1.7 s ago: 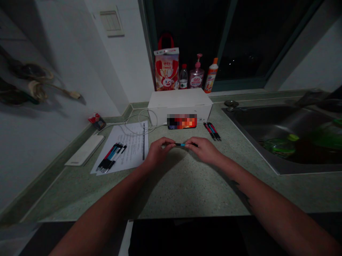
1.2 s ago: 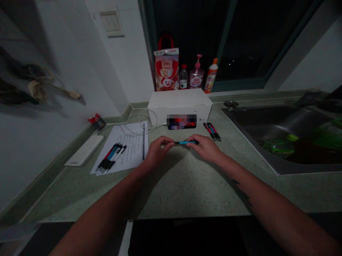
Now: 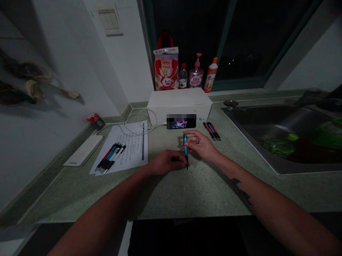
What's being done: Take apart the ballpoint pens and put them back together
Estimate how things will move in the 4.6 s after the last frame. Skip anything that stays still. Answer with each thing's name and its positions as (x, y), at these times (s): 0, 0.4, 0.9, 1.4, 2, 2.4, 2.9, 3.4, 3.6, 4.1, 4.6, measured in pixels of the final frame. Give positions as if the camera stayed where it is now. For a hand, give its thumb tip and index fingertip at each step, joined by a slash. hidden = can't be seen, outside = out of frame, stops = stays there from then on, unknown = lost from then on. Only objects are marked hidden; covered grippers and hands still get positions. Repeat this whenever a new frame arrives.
blue and black pen: (186, 149) (185, 150) (220, 126) (216, 127) (219, 131) stops
white pen barrel: (121, 151) (121, 151) (121, 151) (121, 151) (155, 149) (178, 147) (181, 142) (180, 141) (181, 144) (183, 145) (182, 146)
black pen grip section: (114, 159) (114, 159) (114, 159) (114, 159) (137, 153) (151, 149) (169, 145) (169, 144) (170, 145) (172, 146) (173, 146)
left hand: (186, 166)/(186, 166) (186, 163)/(186, 163) (178, 153)/(180, 152) (154, 141)/(152, 139) (135, 144)/(135, 143) (177, 150)/(175, 148) (171, 146)/(174, 144) (170, 142)/(172, 149) (173, 146)/(175, 144) (174, 147)/(177, 147) (175, 148)/(178, 147)
right hand: (183, 144)/(183, 134) (181, 147)/(179, 135) (218, 127)/(217, 124) (215, 126)/(213, 124) (198, 133)/(194, 131) (179, 153)/(174, 149) (189, 137)/(190, 139) (188, 141)/(185, 139) (185, 144)/(182, 143) (184, 145)/(183, 147) (183, 146)/(180, 148)

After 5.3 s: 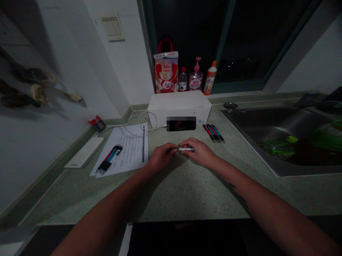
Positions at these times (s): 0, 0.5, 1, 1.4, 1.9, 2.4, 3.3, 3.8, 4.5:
white pen barrel: (185, 149) (189, 143) (195, 136) (187, 141) (184, 145) (182, 145) (189, 138) (184, 149) (183, 149)
black pen grip section: (173, 149) (170, 146) (178, 156) (180, 165) stops
thin pen ink refill: hidden (179, 144) (188, 158) (190, 167) stops
left hand: (176, 150)/(178, 151) (172, 147)/(175, 145) (180, 158)/(182, 157) (182, 155)/(181, 152) (179, 149)/(180, 149) (175, 147)/(175, 146) (174, 153)/(177, 153) (176, 155)/(179, 153) (182, 164)/(182, 160)
right hand: (183, 151)/(180, 148) (187, 144)/(185, 144) (194, 131)/(194, 130) (189, 140)/(183, 138) (184, 146)/(183, 144) (185, 146)/(182, 146) (189, 138)/(189, 137) (186, 150)/(182, 147) (187, 146)/(186, 147)

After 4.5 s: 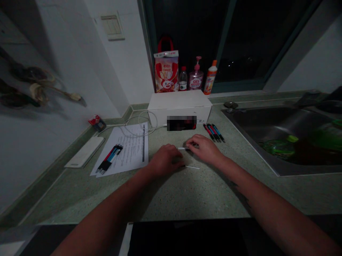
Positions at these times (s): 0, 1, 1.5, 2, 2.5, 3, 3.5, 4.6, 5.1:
black pen grip section: (181, 165) (172, 150) (171, 150) (172, 152) (179, 152) (181, 144) (180, 146) (184, 147) (185, 146)
thin pen ink refill: (191, 167) (182, 150) (182, 151) (183, 155) stops
left hand: (183, 163)/(183, 160) (172, 152)/(175, 149) (172, 150)/(174, 151) (172, 153)/(173, 152) (181, 155)/(179, 148) (175, 147)/(176, 148) (175, 148)/(176, 148) (176, 149)/(176, 151) (175, 147)/(175, 152)
right hand: (188, 145)/(187, 147) (190, 149)/(190, 151) (191, 151)/(191, 153) (192, 156)/(191, 157) (181, 157)/(177, 155) (187, 143)/(186, 146) (185, 147)/(184, 151) (183, 150)/(181, 147) (185, 149)/(182, 148)

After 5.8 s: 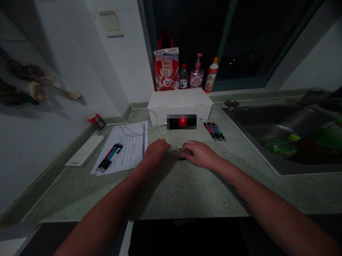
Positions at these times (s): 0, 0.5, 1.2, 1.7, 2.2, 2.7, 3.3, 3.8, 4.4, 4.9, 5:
black pen grip section: (183, 159) (183, 159) (184, 158) (185, 147) (185, 148) (185, 147) (184, 147) (183, 147) (184, 148) (187, 162) (187, 162)
left hand: (164, 150)/(169, 150) (159, 147)/(165, 144) (168, 147)/(169, 149) (176, 149)/(178, 148) (178, 149)/(179, 148) (178, 149)/(179, 148) (177, 148)/(178, 147) (177, 148)/(178, 147) (177, 150)/(179, 150) (176, 154)/(178, 154) (174, 151)/(176, 150)
right hand: (182, 155)/(181, 154) (194, 139)/(191, 141) (185, 160)/(183, 159) (185, 151)/(185, 149) (184, 151)/(183, 149) (183, 149)/(182, 149) (183, 149)/(182, 147) (183, 150)/(182, 146) (183, 148)/(183, 152) (189, 153)/(189, 155) (189, 154)/(189, 156)

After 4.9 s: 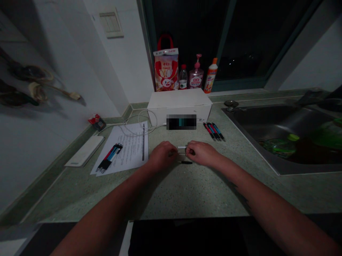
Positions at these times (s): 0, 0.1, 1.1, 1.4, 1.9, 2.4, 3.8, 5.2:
white pen barrel: (182, 147) (182, 147) (182, 147) (182, 147) (182, 147) (184, 147) (188, 137) (193, 135)
thin pen ink refill: (182, 154) (182, 154) (181, 150) (181, 150) (182, 152) (184, 153) (187, 154) (191, 125)
left hand: (176, 154)/(177, 155) (173, 151)/(175, 150) (175, 151)/(179, 153) (173, 150)/(177, 151) (178, 155)/(182, 154) (176, 153)/(178, 153) (176, 153)/(178, 155) (186, 167)/(188, 163)
right hand: (189, 154)/(189, 156) (189, 154)/(189, 156) (189, 151)/(188, 153) (189, 151)/(189, 152) (187, 154)/(187, 155) (188, 149)/(187, 148) (191, 141)/(189, 139) (192, 138)/(190, 137)

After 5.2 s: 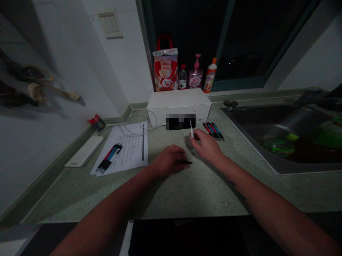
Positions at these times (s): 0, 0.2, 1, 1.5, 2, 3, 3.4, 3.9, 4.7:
white pen barrel: (192, 135) (191, 137) (185, 148) (184, 147) (185, 146) (183, 144) (183, 144) (183, 144) (188, 139)
black pen grip section: (186, 162) (179, 150) (176, 148) (175, 148) (175, 147) (176, 144) (177, 145) (176, 144) (179, 146)
thin pen ink refill: (191, 125) (186, 137) hidden hidden hidden hidden hidden hidden hidden
left hand: (186, 167)/(188, 163) (178, 153)/(181, 150) (175, 150)/(180, 147) (176, 150)/(180, 148) (176, 148)/(178, 149) (173, 144)/(173, 143) (173, 144)/(173, 142) (172, 143)/(173, 143) (176, 150)/(175, 150)
right hand: (191, 138)/(190, 137) (192, 139)/(189, 138) (186, 148)/(182, 147) (184, 148)/(181, 149) (184, 147)/(182, 147) (184, 145)/(182, 146) (184, 145)/(182, 146) (184, 145)/(182, 146) (189, 137)/(190, 133)

